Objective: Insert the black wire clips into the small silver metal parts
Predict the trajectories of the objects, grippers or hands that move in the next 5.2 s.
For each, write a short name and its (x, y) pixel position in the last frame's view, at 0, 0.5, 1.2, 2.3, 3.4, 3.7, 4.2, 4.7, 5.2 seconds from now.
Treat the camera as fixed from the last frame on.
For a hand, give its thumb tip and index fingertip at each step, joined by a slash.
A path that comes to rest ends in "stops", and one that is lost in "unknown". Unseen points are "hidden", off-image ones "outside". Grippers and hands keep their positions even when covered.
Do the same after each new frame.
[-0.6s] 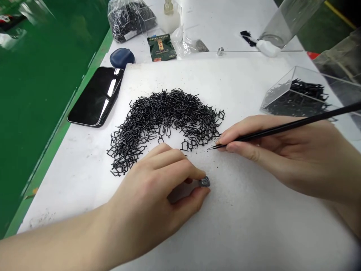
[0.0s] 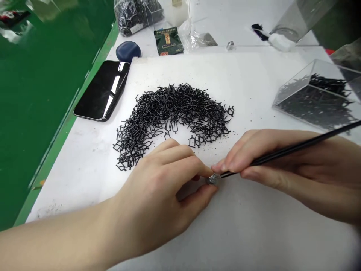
black tweezers: (292, 149) (291, 147) (286, 150) (280, 150) (282, 148) (282, 148) (283, 148) (315, 111) (308, 121)
right hand: (238, 177)/(232, 172) (238, 180)/(231, 178) (237, 181)/(231, 177) (240, 180)/(229, 174) (238, 179)/(231, 174) (235, 177)/(227, 173) (236, 176)/(228, 175) (251, 138)/(247, 136) (245, 142)/(240, 141)

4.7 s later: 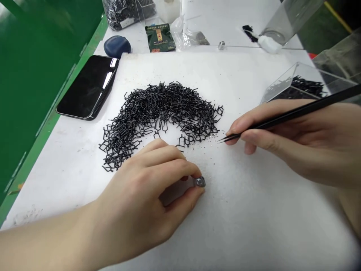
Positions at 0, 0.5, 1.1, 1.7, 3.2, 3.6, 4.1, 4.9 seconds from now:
black tweezers: (296, 113) (290, 123) (283, 142) (281, 162) (271, 160) stops
small silver metal part: (200, 181) (200, 182) (201, 180) (200, 180) (199, 180) (198, 180) (199, 179) (195, 176)
black wire clip: hidden hidden hidden hidden hidden hidden (222, 116) (242, 113)
left hand: (195, 179)/(201, 183) (195, 179)/(201, 183) (197, 179)/(200, 181) (199, 178)/(201, 179) (195, 180)/(200, 180) (195, 179)/(200, 180) (194, 179)/(200, 179) (188, 184)/(202, 173)
right hand: (237, 139)/(234, 137) (232, 143)/(227, 142) (231, 171)/(228, 169) (225, 179)/(220, 185) unknown

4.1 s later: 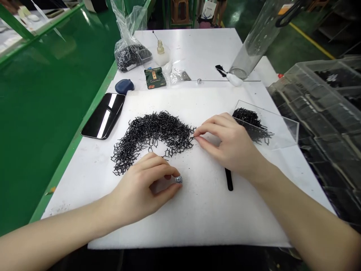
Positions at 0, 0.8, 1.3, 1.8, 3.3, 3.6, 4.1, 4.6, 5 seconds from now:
small silver metal part: (178, 179) (173, 176) (172, 171) (174, 172) (177, 181) (176, 178) (176, 177) (176, 172) (175, 171)
black wire clip: (193, 136) (203, 135) (204, 134) (211, 132) (200, 149) (192, 169) (190, 173) (187, 173) (186, 173)
left hand: (175, 180)/(179, 179) (169, 182)/(177, 174) (176, 180)/(179, 167) (179, 180)/(182, 165) (180, 190)/(185, 179) (180, 190)/(182, 175) (182, 189)/(182, 175) (181, 182)/(182, 168) (182, 185)/(177, 166)
right hand: (200, 135)/(195, 139) (206, 137)/(198, 136) (208, 135)/(205, 134) (210, 136)/(211, 132) (198, 155)/(193, 149) (195, 170)/(189, 170) (192, 177)/(183, 177) (191, 177)/(190, 162) (190, 179)/(194, 170)

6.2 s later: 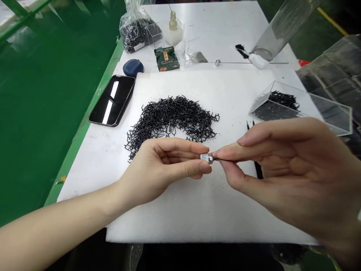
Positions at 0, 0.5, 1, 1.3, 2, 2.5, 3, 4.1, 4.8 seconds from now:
black wire clip: (221, 160) (220, 159) (221, 159) (219, 159) (221, 160) (220, 160) (220, 160) (222, 162) (229, 156)
right hand: (223, 163)/(240, 144) (222, 164)/(241, 136) (222, 164)/(241, 137) (222, 163)/(239, 135) (224, 163)/(238, 141) (223, 165)/(244, 145) (222, 165)/(244, 151) (220, 165)/(244, 154) (222, 162)/(257, 144)

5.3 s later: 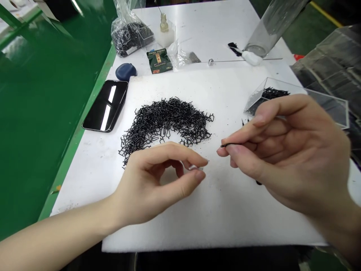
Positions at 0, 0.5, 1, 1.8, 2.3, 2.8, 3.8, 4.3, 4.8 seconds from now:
black tweezers: (252, 152) (252, 152) (252, 152) (252, 152) (252, 152) (252, 152) (252, 152) (275, 148) hidden
small silver metal part: (197, 169) (204, 182) (204, 182) (204, 182) hidden hidden (203, 179) (201, 180) (199, 180)
black wire clip: (230, 145) (226, 147) (226, 147) (228, 144) (209, 178) (211, 177) hidden hidden hidden
left hand: (204, 174)/(210, 169) (213, 194)/(221, 172) (212, 205)/(236, 155) (207, 196)/(229, 150) (213, 189)/(215, 179) (212, 191)/(227, 179) (193, 178)/(213, 182) (195, 181)/(213, 184) (195, 179)/(208, 176)
right hand: (224, 151)/(253, 130) (221, 153)/(250, 132) (221, 152)/(250, 132) (220, 152)/(250, 131) (208, 184)/(220, 155) (211, 180)/(219, 148) (305, 74)/(303, 76) (242, 137)/(246, 128) (257, 103)/(243, 118)

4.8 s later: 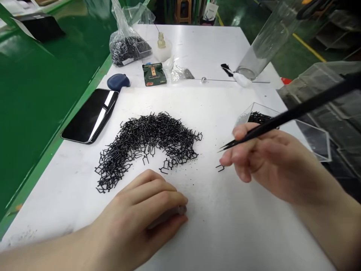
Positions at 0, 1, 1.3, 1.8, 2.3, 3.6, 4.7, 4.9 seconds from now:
black tweezers: (293, 113) (257, 152) (255, 154) (255, 156) (256, 154) (255, 154) (250, 156) (250, 156)
right hand: (242, 135)/(230, 145) (214, 160)/(209, 155) (212, 161)/(207, 157) stops

